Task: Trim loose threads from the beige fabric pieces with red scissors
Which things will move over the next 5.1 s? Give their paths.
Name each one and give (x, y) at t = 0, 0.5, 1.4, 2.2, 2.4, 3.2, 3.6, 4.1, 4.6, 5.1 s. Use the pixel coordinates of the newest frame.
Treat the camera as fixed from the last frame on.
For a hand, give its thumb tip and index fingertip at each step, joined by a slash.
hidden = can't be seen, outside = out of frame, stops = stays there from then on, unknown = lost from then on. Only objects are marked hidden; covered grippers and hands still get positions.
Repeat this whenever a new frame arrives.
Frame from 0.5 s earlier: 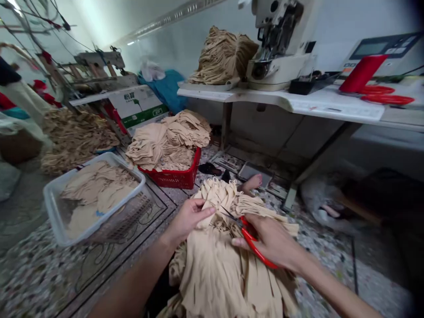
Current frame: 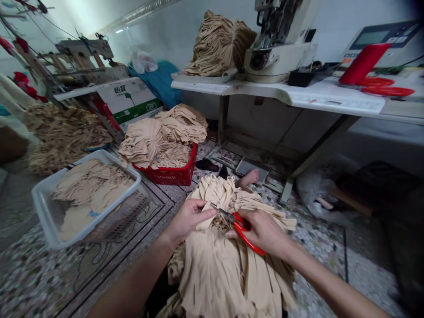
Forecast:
red-handled scissors: (239, 224) (240, 227) (246, 210) (230, 203) (228, 200) (243, 208) (242, 229) (242, 227) (235, 225) (250, 208)
left hand: (219, 212)/(220, 213) (222, 215)/(222, 216) (199, 212)/(198, 212) (208, 213)/(202, 214) (207, 209)/(202, 206) (211, 209)/(212, 208) (217, 214)/(218, 214) (220, 218)/(220, 216) unknown
right hand: (231, 230)/(246, 230) (232, 235)/(246, 231) (232, 220)/(247, 220) (213, 212)/(223, 214) (211, 209)/(223, 210) (228, 221)/(244, 220) (235, 236)/(249, 232) (234, 235)/(250, 233) (227, 232)/(242, 229) (237, 219)/(251, 220)

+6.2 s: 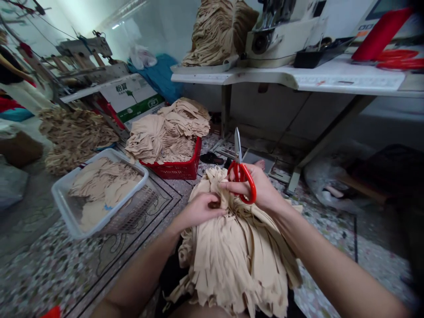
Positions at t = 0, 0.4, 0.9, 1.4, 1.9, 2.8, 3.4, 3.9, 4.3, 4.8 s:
red-handled scissors: (241, 170) (260, 181) (257, 213) (254, 211) (252, 211) (253, 191) (245, 185) (257, 190) (267, 200) (260, 217)
left hand: (228, 214)/(224, 208) (231, 199)/(228, 195) (234, 200)/(233, 198) (234, 203)/(234, 201) (237, 207)/(235, 206) (219, 194)/(214, 190) (228, 218)/(220, 212) (239, 210)/(232, 200) (239, 206)/(238, 203) (237, 205)/(237, 205)
right hand: (221, 186)/(233, 181) (242, 193)/(255, 194) (250, 219)/(261, 214) (247, 217)/(263, 216) (245, 218)/(258, 214) (240, 200)/(252, 201) (226, 197)/(238, 194) (239, 206)/(248, 199) (250, 209)/(264, 210) (253, 223)/(267, 220)

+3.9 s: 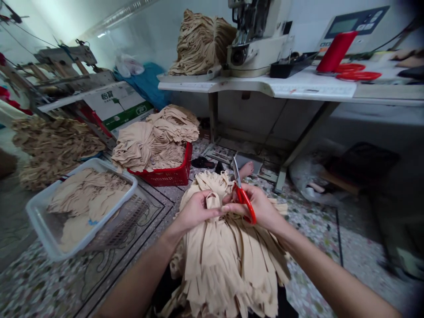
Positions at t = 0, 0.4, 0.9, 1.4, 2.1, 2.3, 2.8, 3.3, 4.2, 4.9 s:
red-handled scissors: (241, 193) (252, 201) (247, 219) (251, 219) (247, 222) (241, 224) (241, 223) (235, 191) (236, 180) (233, 181)
left hand: (226, 213)/(220, 203) (226, 209)/(226, 206) (224, 208)/(224, 208) (227, 212)/(227, 211) (228, 233)/(228, 232) (222, 222)/(223, 223) (225, 220)/(226, 222) (213, 214)/(215, 214) (211, 214)/(208, 211) (215, 220)/(216, 212)
right hand: (225, 209)/(234, 202) (237, 211)/(250, 211) (241, 225)/(253, 220) (244, 226)/(258, 222) (237, 231)/(254, 227) (234, 235)/(250, 229) (234, 234)/(251, 229) (224, 199)/(234, 198) (221, 185)/(232, 187) (215, 191)/(227, 188)

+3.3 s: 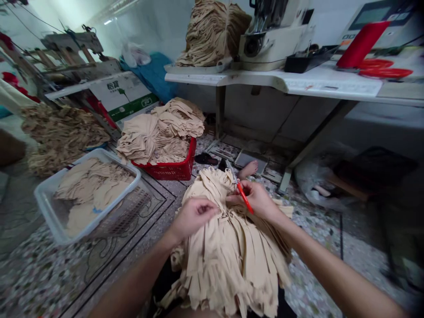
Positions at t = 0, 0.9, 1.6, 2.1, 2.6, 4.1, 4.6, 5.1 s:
red-handled scissors: (240, 189) (241, 178) (240, 179) (240, 192) (258, 199) (254, 195) (250, 213) (249, 213)
bundle of beige fabric strips: (227, 240) (225, 239) (228, 242) (229, 244) (230, 244) (217, 226) (231, 240) (232, 242)
left hand: (217, 212)/(218, 211) (214, 211)/(211, 208) (218, 218)/(220, 210) (220, 203)/(214, 195) (220, 223)/(224, 215) (224, 208)/(221, 207) (226, 197)/(225, 198) (231, 200)/(230, 201)
right hand: (228, 197)/(239, 197) (226, 183)/(237, 186) (221, 189)/(233, 186) (222, 207)/(233, 198) (234, 206)/(245, 205) (236, 200)/(242, 201) (241, 218)/(253, 215) (240, 217)/(257, 218)

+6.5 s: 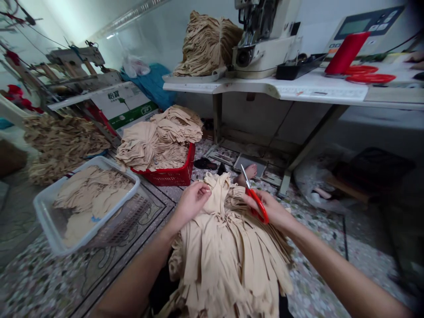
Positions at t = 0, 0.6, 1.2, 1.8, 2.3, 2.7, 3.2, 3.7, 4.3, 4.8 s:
red-handled scissors: (252, 194) (243, 195) (250, 189) (254, 227) (255, 228) (251, 228) (250, 230) (252, 229) (233, 192) (234, 181)
left hand: (214, 197)/(213, 195) (222, 208)/(220, 210) (222, 195)/(223, 193) (231, 211)/(231, 211) (233, 219)/(235, 215) (235, 222)/(234, 221) (231, 224)/(232, 224) (232, 222)/(232, 223) (235, 260)/(236, 252) (220, 209)/(220, 204)
right hand: (241, 198)/(248, 205) (227, 203)/(237, 204) (234, 193)/(242, 196) (244, 237)/(259, 232) (244, 239)/(265, 235) (241, 237)/(259, 232) (238, 240)/(254, 235) (241, 238)/(260, 236) (222, 198)/(236, 199) (220, 191)/(228, 187)

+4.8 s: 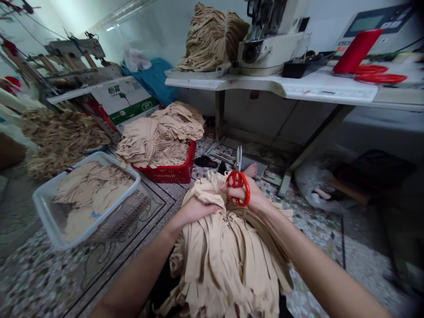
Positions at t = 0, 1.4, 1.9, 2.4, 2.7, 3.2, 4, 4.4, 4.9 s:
red-handled scissors: (238, 181) hidden hidden (256, 226) (258, 225) (255, 221) (260, 219) (238, 193) (226, 181)

